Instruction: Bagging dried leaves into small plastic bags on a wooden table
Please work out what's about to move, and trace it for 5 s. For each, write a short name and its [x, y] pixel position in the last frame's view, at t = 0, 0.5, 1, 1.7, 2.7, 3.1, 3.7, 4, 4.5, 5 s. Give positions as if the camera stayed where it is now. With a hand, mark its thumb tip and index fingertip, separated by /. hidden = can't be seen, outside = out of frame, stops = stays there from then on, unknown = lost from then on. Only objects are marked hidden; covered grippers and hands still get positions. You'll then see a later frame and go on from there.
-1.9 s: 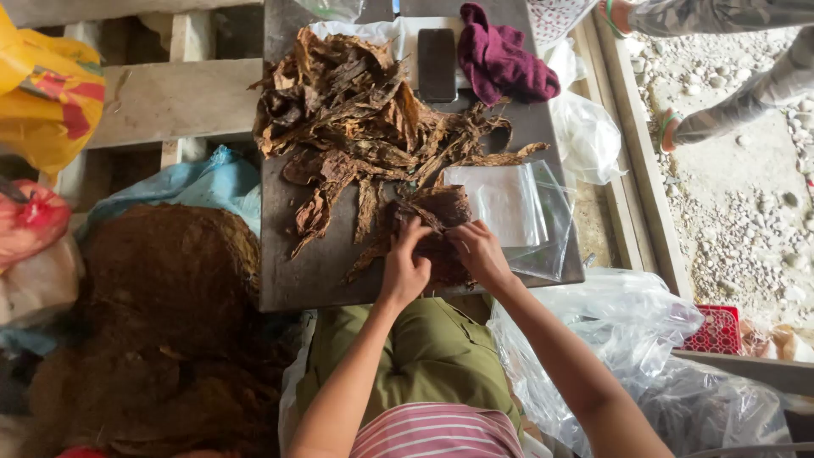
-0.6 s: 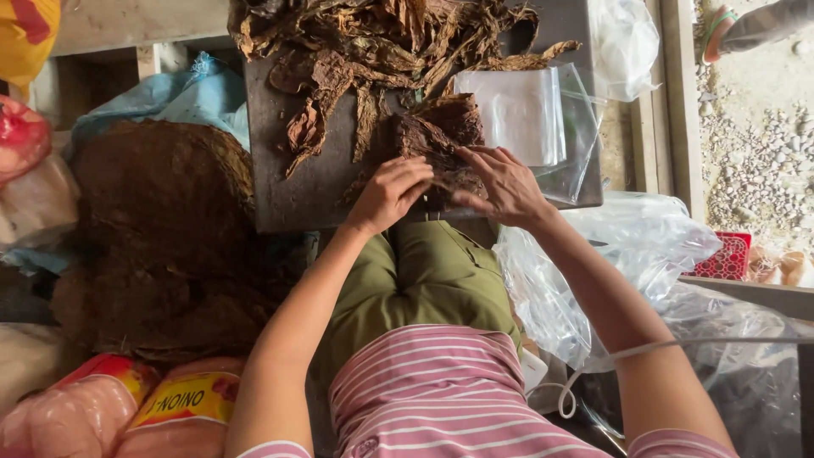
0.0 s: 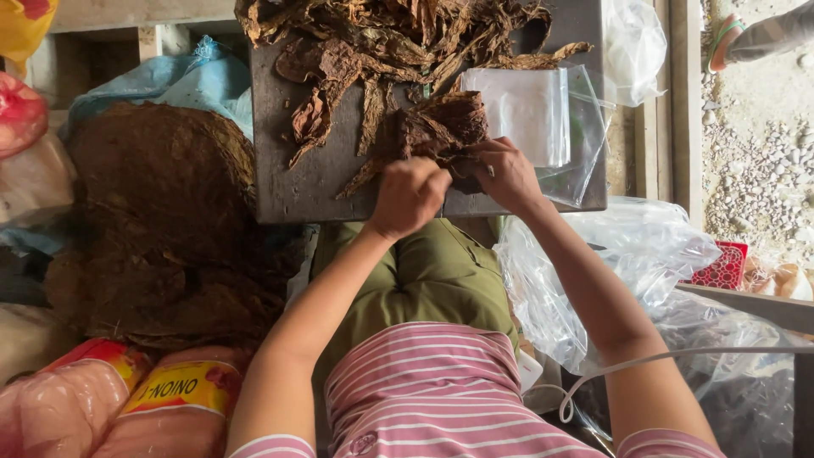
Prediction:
rolled bundle of dried brown leaves: [444, 137] [445, 136] [447, 128] [452, 113] [434, 155] [423, 220] [361, 199] [367, 203] [402, 181] [496, 116]
small clear plastic bag: hidden hidden hidden hidden hidden hidden [514, 113] [514, 113] [511, 116] [537, 83]
left hand: [448, 183]/[450, 175] [453, 199]/[451, 142] [448, 177]/[455, 155] [450, 112]/[439, 113] [433, 148]/[451, 122] [439, 217]/[449, 192] [360, 191]/[354, 179] [355, 195]/[326, 160] [400, 182]/[422, 180] [544, 117]/[536, 116]
right hand: [469, 166]/[479, 171] [465, 197]/[474, 150] [463, 151]/[472, 126] [457, 110]/[479, 95] [447, 119]/[449, 111] [426, 188]/[427, 180] [509, 145]/[531, 127] [515, 142]/[524, 133] [537, 127]/[535, 129] [550, 120]/[546, 121]

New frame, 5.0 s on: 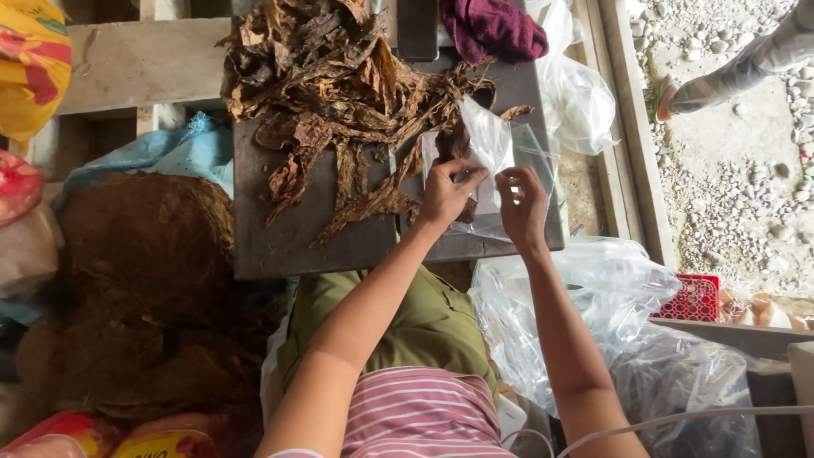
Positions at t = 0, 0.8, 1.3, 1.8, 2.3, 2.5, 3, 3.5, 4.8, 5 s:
rolled bundle of dried brown leaves: [455, 172] [350, 112] [364, 105] [261, 155] [271, 183] [256, 187] [262, 206] [253, 202] [352, 213] [348, 216]
small clear plastic bag: [487, 142] [422, 157] [418, 174] [370, 185] [368, 214] [358, 207] [356, 214] [359, 222] [375, 191] [379, 203]
left hand: [497, 170]/[491, 170] [410, 142]/[368, 117] [387, 150]/[384, 148] [305, 177]/[298, 180] [296, 210]/[295, 215] [285, 207]/[285, 210] [286, 228]/[290, 231] [276, 223]/[282, 228] [387, 242]/[385, 241] [376, 246]/[375, 255]
right hand: [502, 173]/[499, 174] [713, 150]/[685, 150] [449, 196]/[453, 176] [460, 172]/[457, 181] [466, 161]/[461, 198] [450, 175]/[451, 196] [449, 173]/[449, 202] [451, 188]/[445, 199] [375, 248]/[385, 249] [377, 263]/[388, 260]

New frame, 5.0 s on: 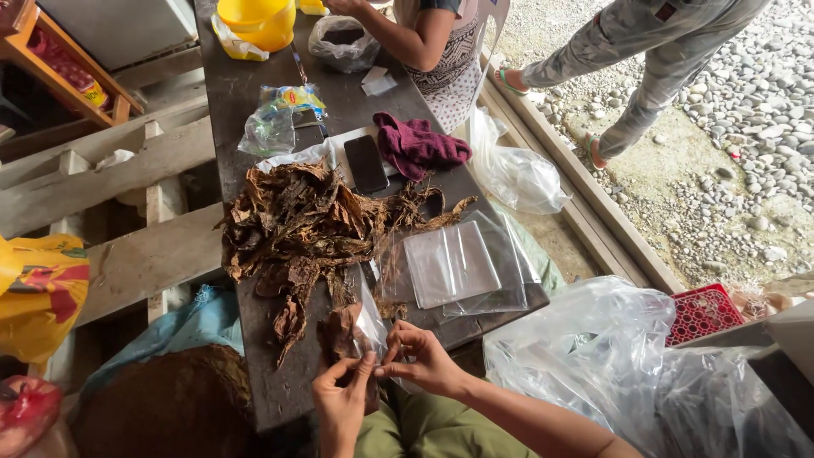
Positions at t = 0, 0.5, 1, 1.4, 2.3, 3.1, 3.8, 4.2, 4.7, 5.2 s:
rolled bundle of dried brown leaves: [343, 338] [359, 343] [343, 345] [318, 345] [361, 367] [359, 376] [368, 368] [357, 381] [371, 370] [352, 346]
small clear plastic bag: [366, 318] [386, 328] [381, 330] [365, 334] [360, 320] [359, 306] [358, 319] [357, 325] [363, 330] [366, 308]
left hand: [373, 357]/[377, 366] [383, 366]/[373, 385] [368, 369]/[360, 381] [341, 369]/[335, 384] [363, 385]/[353, 339] [353, 372]/[339, 353] [368, 361]/[354, 354] [345, 362]/[346, 345] [342, 364]/[347, 331] [363, 363]/[343, 335]
right hand: [378, 372]/[387, 366] [404, 320]/[415, 323] [404, 336]/[388, 347] [393, 360]/[355, 329] [389, 366]/[351, 318] [377, 379]/[334, 365] [409, 323]/[376, 305] [398, 363]/[357, 345] [387, 361]/[352, 343] [393, 343]/[362, 312]

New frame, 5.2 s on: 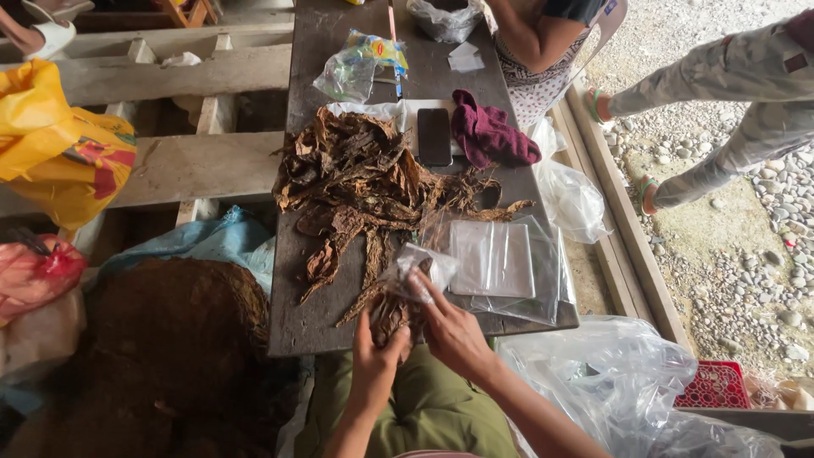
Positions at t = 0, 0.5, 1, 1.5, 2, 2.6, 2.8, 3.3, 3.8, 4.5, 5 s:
rolled bundle of dried brown leaves: [396, 309] [401, 313] [407, 304] [427, 290] [457, 305] [460, 309] [466, 302] [520, 285] [412, 336] [429, 407] [432, 422]
small clear plastic bag: [417, 277] [417, 292] [413, 295] [407, 326] [436, 327] [444, 332] [444, 327] [494, 285] [384, 317] [436, 377] [440, 394]
left hand: [404, 329]/[388, 296] [389, 326]/[395, 312] [429, 333]/[421, 333] [414, 323]/[403, 300] [446, 334]/[442, 337] [447, 332]/[442, 336] [453, 335]/[452, 336] [454, 350]/[438, 312] [362, 281]/[387, 309] [439, 341]/[433, 377] [455, 376]/[465, 358]
right hand: [431, 319]/[415, 280] [431, 341]/[396, 308] [414, 358]/[390, 345] [480, 296]/[459, 286] [445, 304]/[447, 299] [488, 285]/[476, 291] [441, 316]/[451, 292] [529, 275]/[502, 255] [476, 328]/[466, 290] [493, 293]/[460, 281] [441, 327]/[438, 321]

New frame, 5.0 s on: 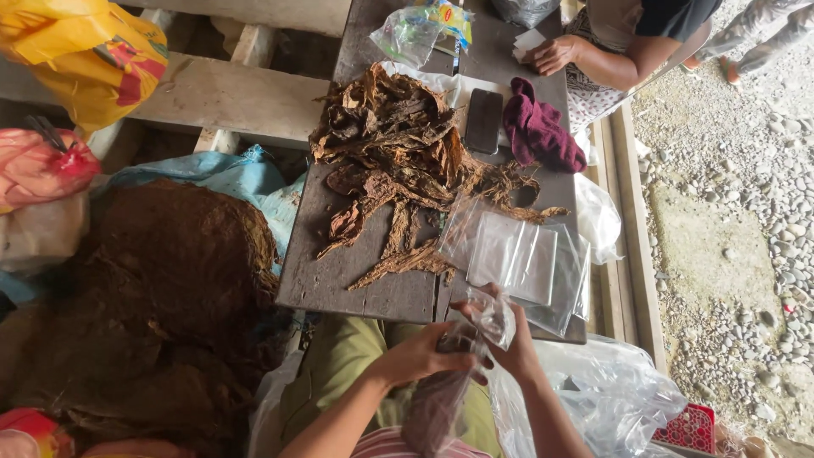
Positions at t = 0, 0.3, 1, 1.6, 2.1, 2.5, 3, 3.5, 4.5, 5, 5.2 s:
rolled bundle of dried brown leaves: [439, 401] [446, 394] [447, 344] [450, 361] [475, 354] [444, 314] [442, 316] [460, 353] [462, 385] [396, 399] [382, 396]
small clear plastic bag: [452, 375] [456, 375] [450, 313] [471, 346] [469, 327] [437, 283] [438, 291] [466, 337] [472, 373] [400, 397] [395, 393]
left hand: [476, 363]/[483, 347] [490, 365]/[499, 371] [427, 278]/[435, 275] [478, 341]/[472, 360] [474, 305]/[496, 304] [445, 269]/[456, 274] [441, 270]/[456, 280] [483, 359]/[482, 365] [500, 370]/[480, 383] [455, 392]/[445, 385] [440, 421]/[423, 412]
right hand: [464, 311]/[460, 305] [468, 312]/[466, 298] [430, 356]/[427, 326] [481, 315]/[480, 312] [481, 361]/[493, 265] [421, 326]/[439, 286] [418, 321]/[433, 289] [470, 305]/[470, 303] [485, 339]/[494, 332] [433, 415]/[430, 333] [454, 405]/[462, 371]

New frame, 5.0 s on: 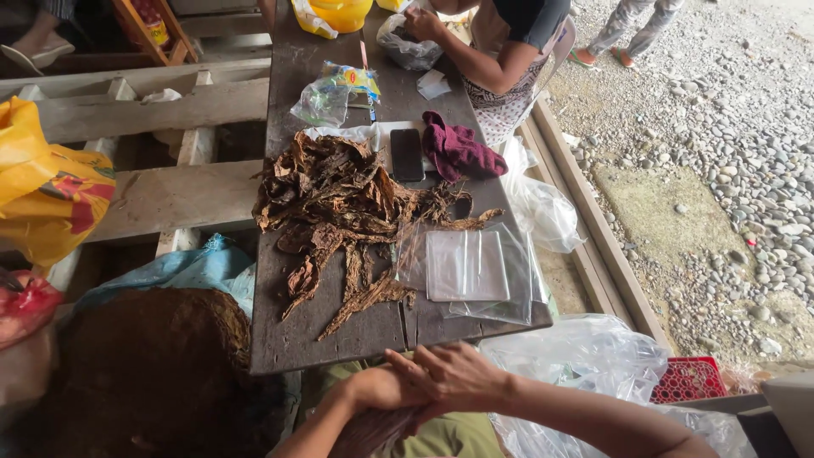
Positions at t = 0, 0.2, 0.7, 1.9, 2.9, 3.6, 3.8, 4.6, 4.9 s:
rolled bundle of dried brown leaves: [375, 426] [363, 429] hidden [481, 254] [414, 333] [402, 340] [387, 372] [415, 353] [434, 342]
small clear plastic bag: [379, 424] [376, 423] [425, 363] [472, 253] [407, 321] [402, 329] [390, 358] [419, 355] [431, 329]
left hand: [433, 403]/[425, 401] [422, 435]/[403, 431] [431, 393]/[421, 382] [397, 251]/[398, 245] [406, 309]/[397, 309] [403, 308]/[400, 309] [403, 313]/[397, 312] [429, 368]/[431, 326] [438, 334]/[421, 304]
right hand: [414, 431]/[387, 351] [440, 419]/[436, 382] [430, 369]/[445, 373] [429, 272]/[426, 263] [415, 311]/[410, 303] [414, 318]/[409, 314] [408, 310]/[405, 295] [428, 318]/[432, 317] [445, 376]/[439, 350]

